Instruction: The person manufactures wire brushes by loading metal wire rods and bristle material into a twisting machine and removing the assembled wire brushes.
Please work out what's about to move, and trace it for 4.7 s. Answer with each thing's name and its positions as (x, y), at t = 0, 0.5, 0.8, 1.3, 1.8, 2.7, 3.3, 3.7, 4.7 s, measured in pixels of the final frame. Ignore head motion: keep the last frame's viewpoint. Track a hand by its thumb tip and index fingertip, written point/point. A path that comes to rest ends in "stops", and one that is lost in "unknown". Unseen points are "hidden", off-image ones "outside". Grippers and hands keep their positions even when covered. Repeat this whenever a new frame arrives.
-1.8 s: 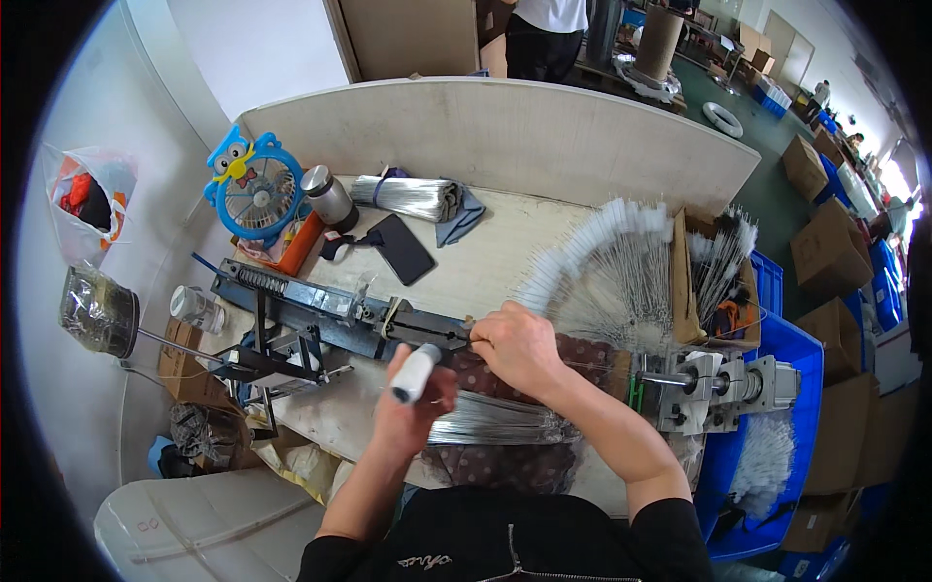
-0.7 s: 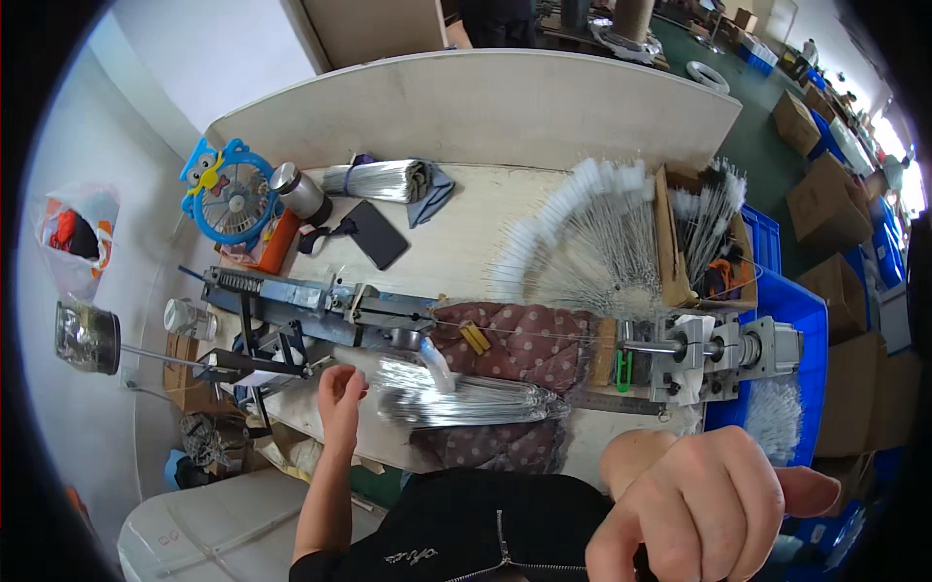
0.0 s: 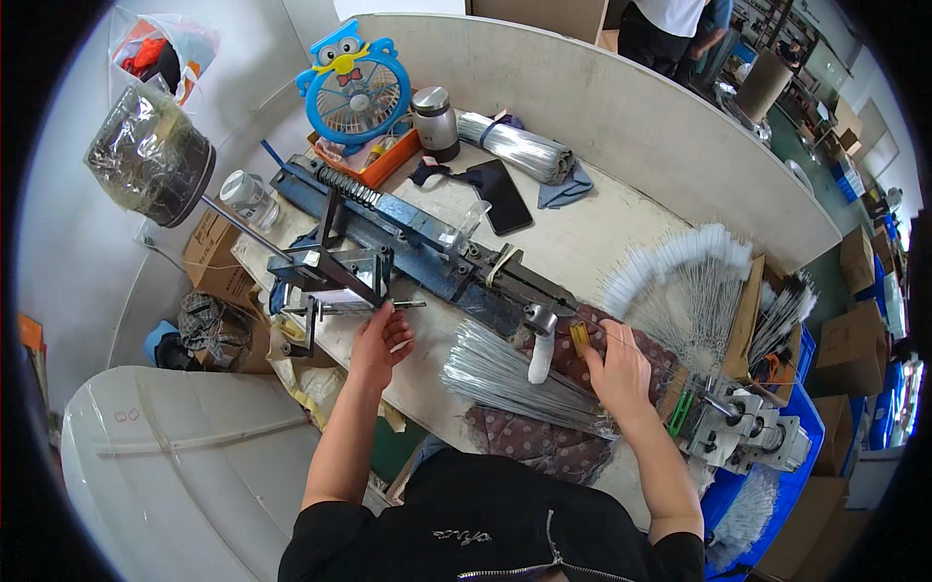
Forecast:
small yellow comb tool: (581, 339) (634, 346) (643, 348) (611, 311) (598, 334) hidden hidden hidden (585, 333)
tuft of white bristles: hidden (475, 376) (642, 346) (603, 322) (596, 323) (600, 324) (602, 329) (607, 328) (624, 333)
left hand: (389, 306)/(398, 316) (466, 343)/(470, 347) (617, 352)/(621, 356) (576, 328)/(582, 332) (569, 315)/(593, 333) (579, 329)/(584, 326) (581, 332)/(585, 326) (580, 330)/(584, 323) (551, 316)/(583, 322)
right hand: (589, 344)/(603, 339) (652, 356)/(654, 344) (654, 359)/(654, 347) (624, 326)/(629, 317) (607, 329)/(609, 324) (599, 342)/(601, 325) (602, 346)/(608, 324) (600, 345)/(608, 321) (629, 358)/(633, 348)

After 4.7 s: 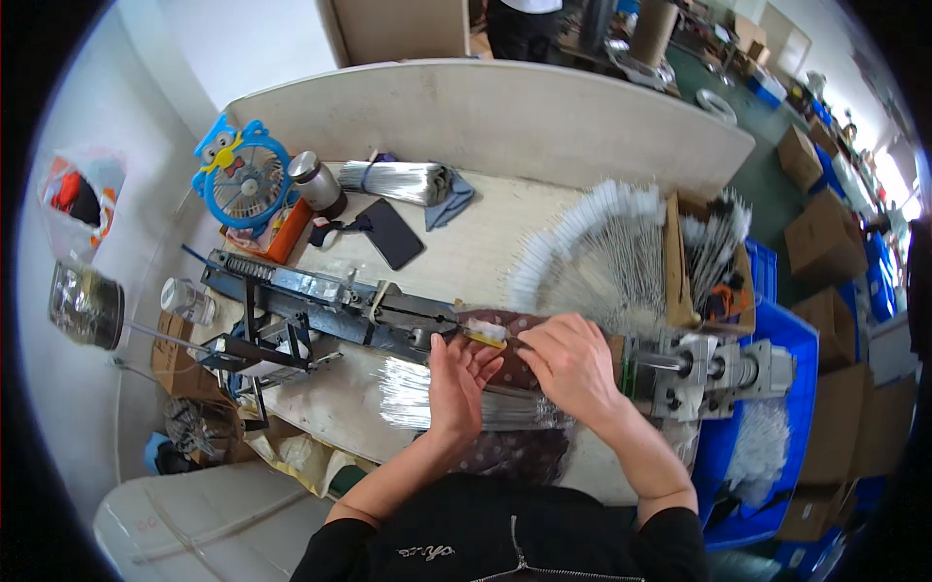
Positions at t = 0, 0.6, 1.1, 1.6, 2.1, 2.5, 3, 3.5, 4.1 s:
white-wrapped clamp lever: (452, 373) (452, 373) (452, 373) (418, 361) (407, 358) (407, 358) (403, 361) (460, 368) (451, 369)
small yellow comb tool: (485, 338) (487, 343) (487, 343) (487, 343) (487, 343) (487, 343) hidden hidden (494, 364)
metal wire rod: hidden hidden hidden (541, 408) (614, 188) (586, 321) (572, 345) (569, 352) (526, 347)
black feed lever: (255, 423) (241, 405) (254, 423) stops
left hand: (438, 333)/(480, 328) (233, 399)/(243, 400) (387, 383)/(401, 375) (415, 324)/(432, 346) (602, 355)/(604, 344) (591, 348)/(599, 321) (402, 368)/(416, 367) (467, 363)/(462, 365) (417, 356)/(410, 346)
right hand: (531, 349)/(531, 338) (547, 397)/(549, 385) (575, 400)/(568, 391) (608, 408)/(601, 399) (640, 320)/(637, 311) (620, 355)/(619, 345) (461, 329)/(466, 327) (477, 329)/(480, 320) (497, 374)/(505, 364)

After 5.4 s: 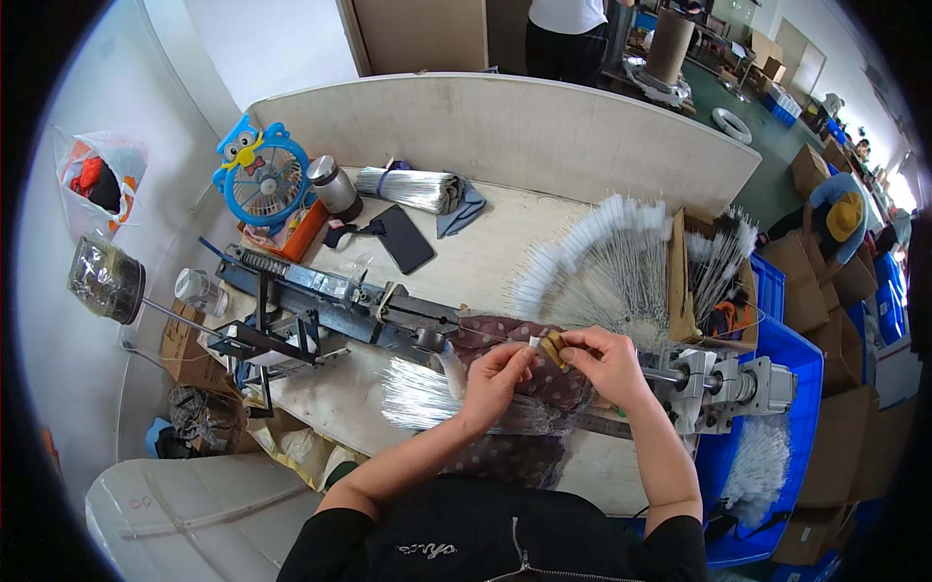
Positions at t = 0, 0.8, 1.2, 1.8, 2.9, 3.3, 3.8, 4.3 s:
small yellow comb tool: (553, 348) (495, 340) (492, 338) hidden hidden hidden (485, 342) (486, 345)
tuft of white bristles: (534, 342) (468, 330) (467, 330) (468, 331) (462, 335) (465, 332) (467, 333) (486, 333)
left hand: (528, 351)/(537, 352) (477, 337)/(499, 350) (455, 333)/(480, 331) (483, 340)/(487, 336) (475, 337)/(478, 343) (484, 340)/(485, 334) (467, 332)/(485, 333) (460, 343)/(485, 339)
right hand: (564, 355)/(563, 341) (499, 333)/(502, 331) (486, 347)/(491, 321) (501, 349)/(496, 329) (492, 348)/(490, 324) (504, 350)/(505, 333) (515, 348)/(517, 330) (530, 359)/(531, 349)

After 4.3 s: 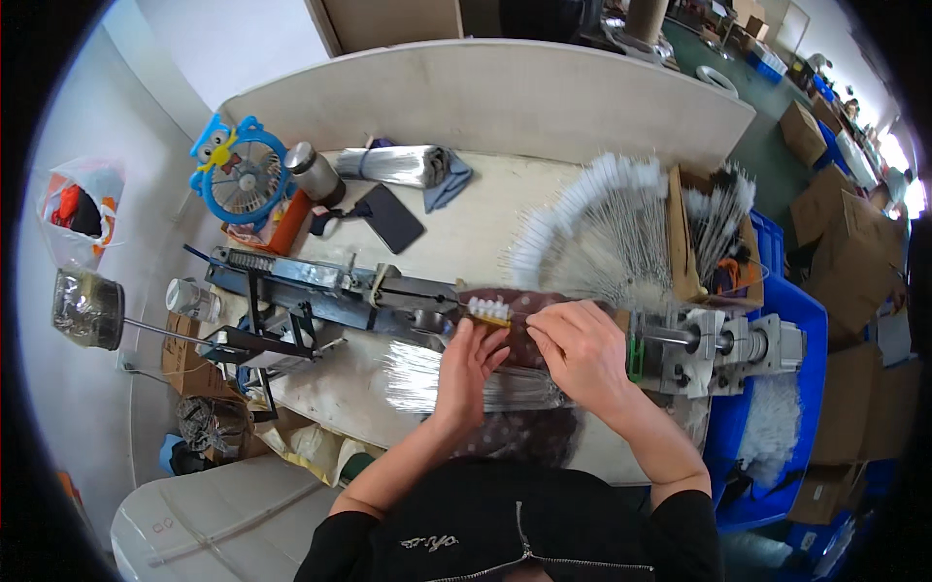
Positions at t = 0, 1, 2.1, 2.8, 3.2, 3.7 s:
white-wrapped clamp lever: hidden (409, 334) (409, 334) (409, 334) (473, 352) (457, 346)
metal wire rod: hidden hidden (649, 197) (596, 327) (576, 327) (549, 323)
left hand: (463, 320)/(489, 314) (410, 366)/(416, 355) (614, 333)/(617, 324) (453, 360)/(453, 350) (472, 344)/(468, 360) (480, 350)/(476, 340)
right hand: (539, 331)/(539, 321) (550, 371)/(557, 369) (656, 306)/(656, 298) (483, 322)/(490, 314) (470, 308)/(475, 304) (510, 357)/(510, 345)

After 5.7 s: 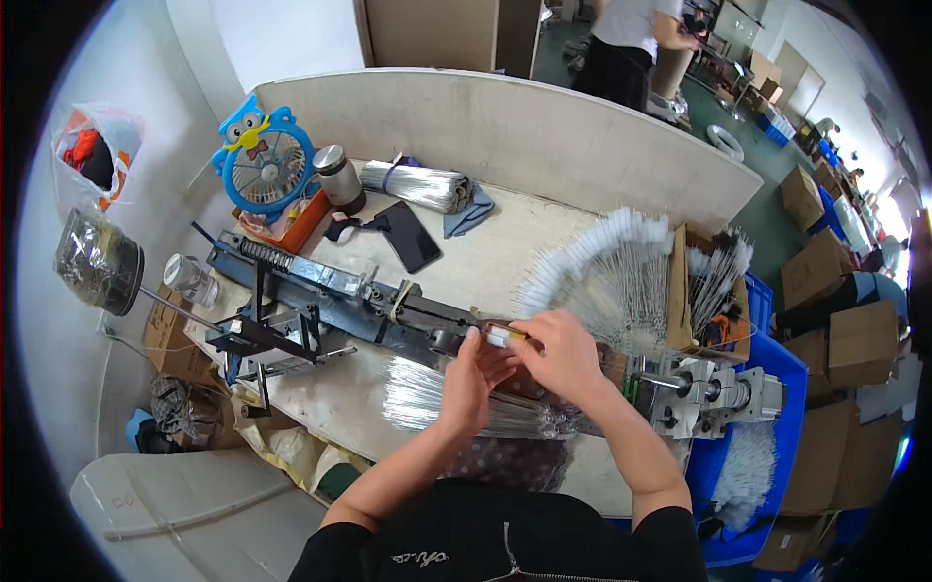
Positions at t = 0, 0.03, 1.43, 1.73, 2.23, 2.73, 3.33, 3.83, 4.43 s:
white-wrapped clamp lever: hidden hidden hidden hidden hidden hidden (476, 380) (496, 385) (416, 358)
small yellow comb tool: (515, 335) (515, 335) hidden hidden (496, 347) stops
metal wire rod: (565, 356) (565, 356) (565, 356) (565, 356) (565, 356) (565, 356) (565, 356) (565, 356) (541, 364)
tuft of white bristles: (498, 336) (497, 336) (499, 336) (503, 333) (502, 341) (517, 341) (517, 341) (517, 341) (520, 365)
left hand: (479, 333)/(504, 339) (474, 330)/(503, 335) (491, 343)/(497, 341) (496, 340)/(499, 336) (461, 337)/(488, 345) (476, 360)/(484, 352) (235, 392)/(252, 396) (501, 364)/(502, 364) (608, 370)/(610, 359)
right hand: (513, 345)/(519, 332) (512, 347)/(521, 329) (516, 353)/(519, 336) (522, 353)/(526, 335) (536, 364)/(539, 352) (541, 402)/(541, 396) (553, 405)/(552, 401) (574, 414)/(570, 405) (660, 347)/(653, 330)

